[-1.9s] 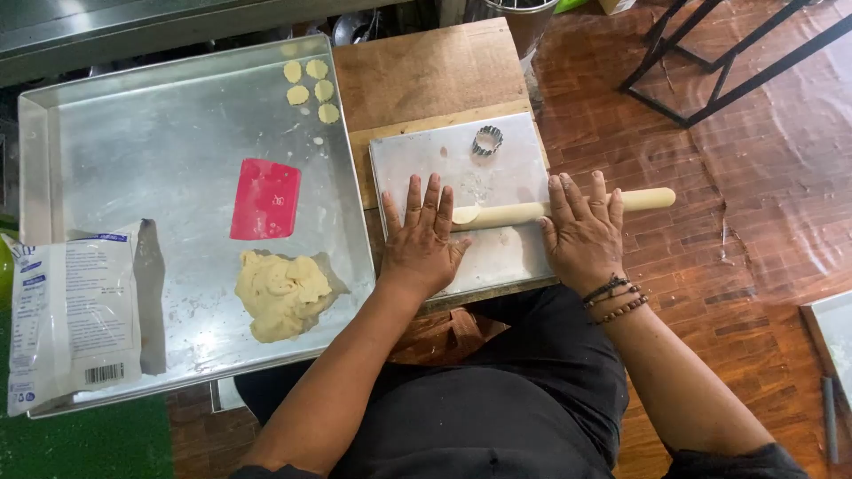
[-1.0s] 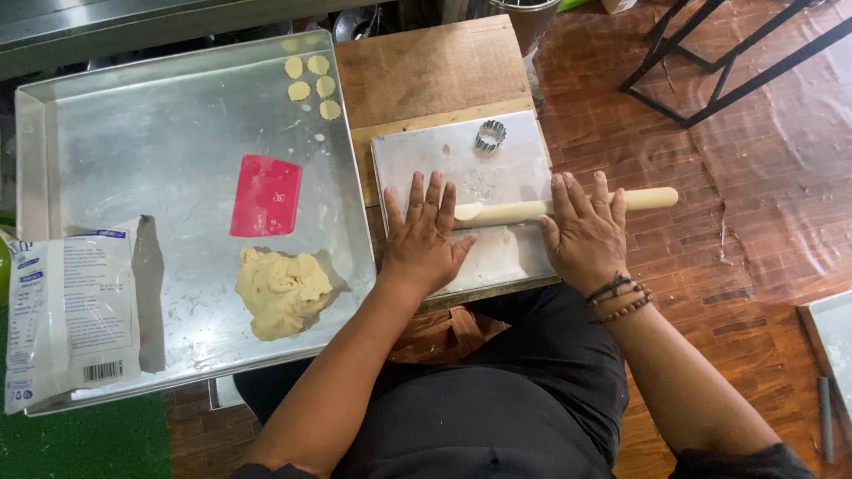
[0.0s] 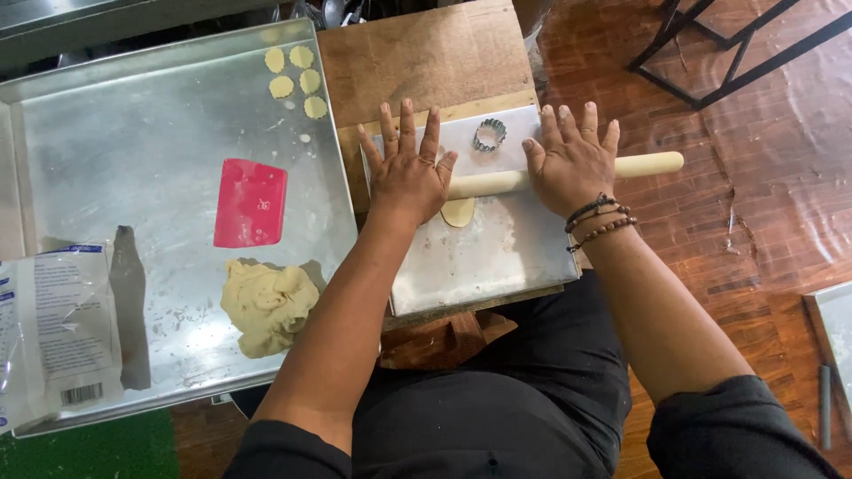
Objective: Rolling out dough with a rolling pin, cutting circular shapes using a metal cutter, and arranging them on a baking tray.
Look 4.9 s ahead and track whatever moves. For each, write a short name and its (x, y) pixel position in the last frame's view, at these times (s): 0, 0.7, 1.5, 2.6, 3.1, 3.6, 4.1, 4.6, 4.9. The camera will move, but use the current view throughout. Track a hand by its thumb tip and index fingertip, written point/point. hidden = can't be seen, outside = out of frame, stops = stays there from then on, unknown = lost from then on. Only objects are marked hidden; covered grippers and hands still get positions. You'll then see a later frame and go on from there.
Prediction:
wooden rolling pin: (530, 180) (524, 162) (527, 189) (534, 228) (529, 205) (526, 180) (524, 164) (523, 165) (525, 179)
left hand: (456, 153)/(435, 110) (446, 117)/(420, 74) (457, 173)/(436, 129) (483, 278)/(443, 211) (486, 237)/(439, 162) (454, 158)/(435, 119) (444, 127)/(423, 87) (445, 126)/(420, 85) (453, 158)/(431, 118)
right hand: (526, 140)/(547, 113) (519, 107)/(536, 80) (528, 159)/(544, 130) (534, 244)/(554, 200) (528, 192)/(546, 153) (520, 144)/(540, 115) (512, 112)/(535, 82) (509, 111)/(528, 83) (516, 145)/(535, 115)

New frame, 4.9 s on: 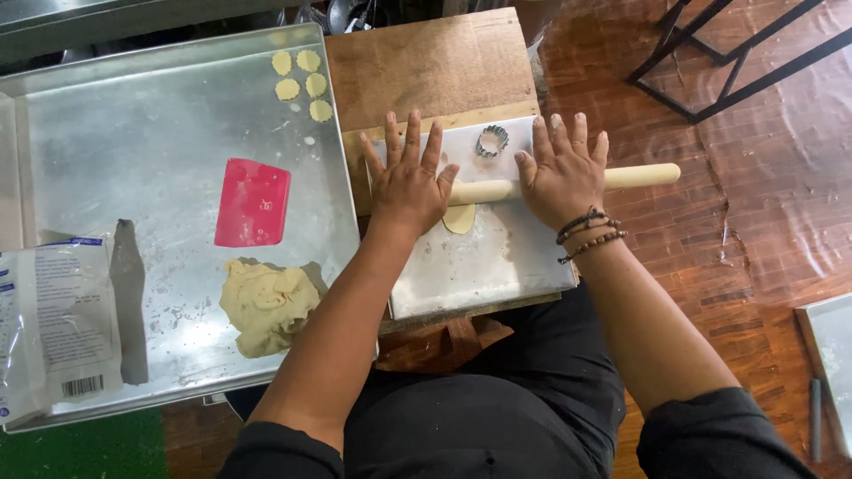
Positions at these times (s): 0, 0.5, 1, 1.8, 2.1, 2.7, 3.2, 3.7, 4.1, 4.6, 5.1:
wooden rolling pin: (527, 188) (528, 208) (531, 228) (525, 197) (526, 182) (525, 176) (512, 188) (357, 281) (351, 289) (337, 277) (337, 277)
fluted round metal cutter: (491, 141) (491, 141) (491, 141) (491, 141) (491, 141) (491, 141) (491, 141) (491, 141) (491, 141) (487, 136) (457, 204)
left hand: (458, 166)/(437, 125) (464, 215)/(440, 166) (475, 276)/(443, 211) (461, 188)/(432, 147) (455, 149)/(430, 116) (451, 144)/(430, 129) (422, 192)/(393, 161) (279, 222)/(263, 223) (288, 218)/(258, 207) (359, 249)/(336, 228) (423, 242)/(434, 211)
right hand: (519, 154)/(538, 125) (526, 196)/(541, 162) (528, 243)/(545, 200) (516, 175)/(538, 139) (513, 139)/(531, 112) (532, 181)/(548, 153) (528, 226)/(539, 211) (330, 293)/(367, 299) (331, 297)/(362, 282) (477, 146)/(480, 117) (457, 224)/(455, 181)

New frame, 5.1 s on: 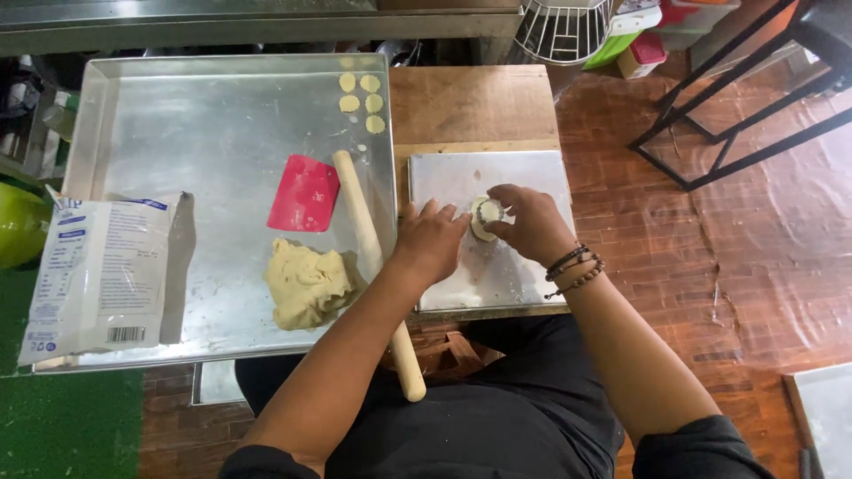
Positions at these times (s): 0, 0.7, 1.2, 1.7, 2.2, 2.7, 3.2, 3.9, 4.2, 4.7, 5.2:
fluted round metal cutter: (490, 213) (489, 216) (489, 218) (488, 215) (486, 216) (486, 214) (484, 217) (509, 195) (530, 194) stops
left hand: (455, 243)/(468, 218) (450, 242)/(473, 220) (456, 245)/(476, 223) (458, 239)/(478, 222) (459, 244)/(477, 221) (456, 248)/(476, 222) (445, 254)/(464, 230) (445, 260)/(461, 236) stops
right hand: (488, 230)/(490, 193) (486, 228)/(487, 203) (486, 228)/(491, 197) (490, 227)/(492, 192) (481, 228)/(484, 211) (483, 227)/(485, 210) (483, 231)/(485, 211) (495, 201)/(513, 181) (521, 195)/(530, 177) (489, 203)/(480, 194) (491, 207)/(493, 204)

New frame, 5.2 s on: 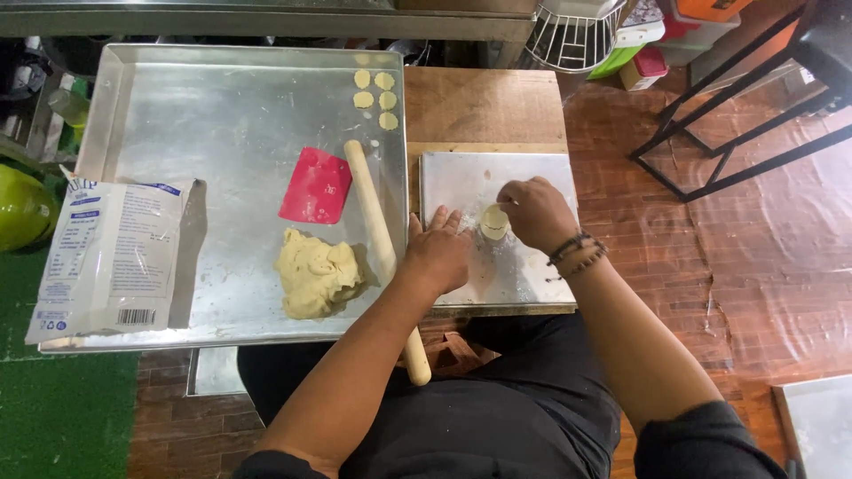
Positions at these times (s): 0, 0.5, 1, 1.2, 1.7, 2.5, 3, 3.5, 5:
pink plastic dough scraper: (315, 186) (315, 186) (315, 186) (315, 186) (323, 178) (291, 168) (520, 252) (532, 250) (512, 242)
small scrap of dough: hidden (495, 253) (453, 260) (380, 249) (342, 262) stops
left hand: (455, 254)/(470, 235) (466, 262)/(472, 233) (447, 281)/(460, 244) (376, 268)/(390, 247) (344, 209)/(289, 173) (279, 182)/(276, 189) (492, 265)/(478, 258) (470, 248)/(479, 226) (479, 221)/(476, 220)
right hand: (500, 206)/(503, 203) (502, 275)/(499, 268) (461, 262)/(465, 257) (415, 267)/(414, 261) (440, 281)/(438, 278) (528, 245)/(522, 238) (533, 248)/(531, 253) (542, 251)/(547, 263) (520, 241)/(520, 251)

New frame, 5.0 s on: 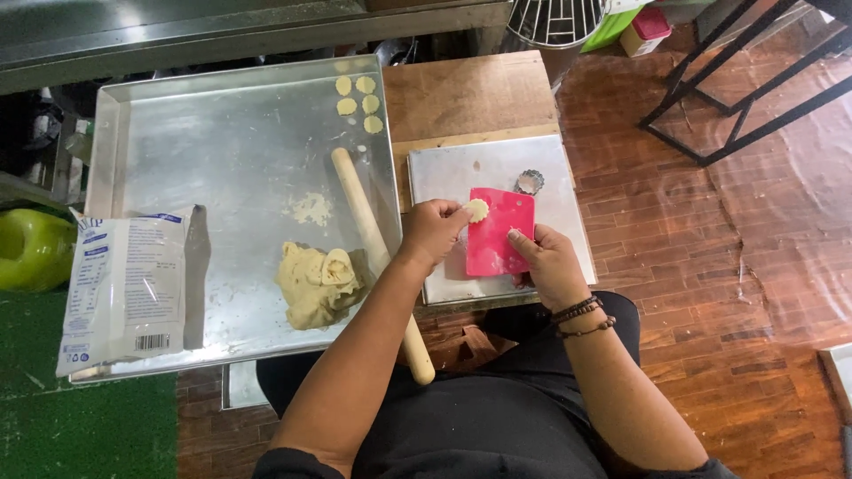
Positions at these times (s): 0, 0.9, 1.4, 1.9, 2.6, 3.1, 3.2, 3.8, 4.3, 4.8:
pink plastic dough scraper: (501, 233) (511, 232) (512, 231) (513, 229) (325, 213) (236, 232) (238, 229) stops
small flat dough round: (477, 210) (400, 147) (355, 125) stops
small scrap of dough: (338, 266) (338, 266) (338, 266) (338, 266) (338, 266) (338, 266) (338, 268) (338, 282) (337, 297) (340, 308)
left hand: (465, 215)/(465, 214) (392, 150)/(392, 146) (345, 123)/(349, 120) (327, 120)/(332, 109) (306, 215)/(303, 207) (222, 233)/(217, 237) (223, 241)/(211, 241) (313, 274)/(321, 250) (327, 287)/(327, 254) (298, 290)/(342, 249)
right hand: (508, 231)/(510, 240) (520, 229)/(524, 243) (522, 229)/(524, 241) (521, 228)/(522, 240) (357, 237)/(359, 236) (338, 295)/(330, 287) (330, 299)/(329, 296) (341, 291)/(345, 292) (345, 304)/(339, 299) (353, 306)/(334, 294)

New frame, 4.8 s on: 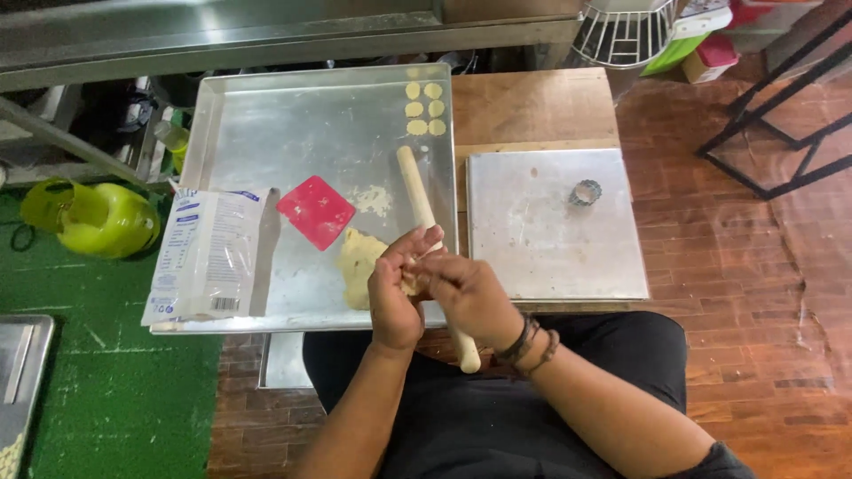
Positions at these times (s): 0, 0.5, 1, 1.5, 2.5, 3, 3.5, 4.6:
left hand: (378, 259)/(419, 228) (451, 260)/(460, 221) (557, 339)/(562, 239) (547, 336)/(556, 236) (546, 322)/(540, 216) (568, 325)/(569, 243) (541, 310)/(527, 210) (564, 353)/(561, 244)
right hand: (425, 281)/(408, 268) (501, 266)/(488, 215) (562, 312)/(531, 216) (508, 336)/(492, 251) (525, 287)/(501, 277) (565, 249)/(486, 222) (503, 303)/(493, 248) (543, 256)/(495, 252)

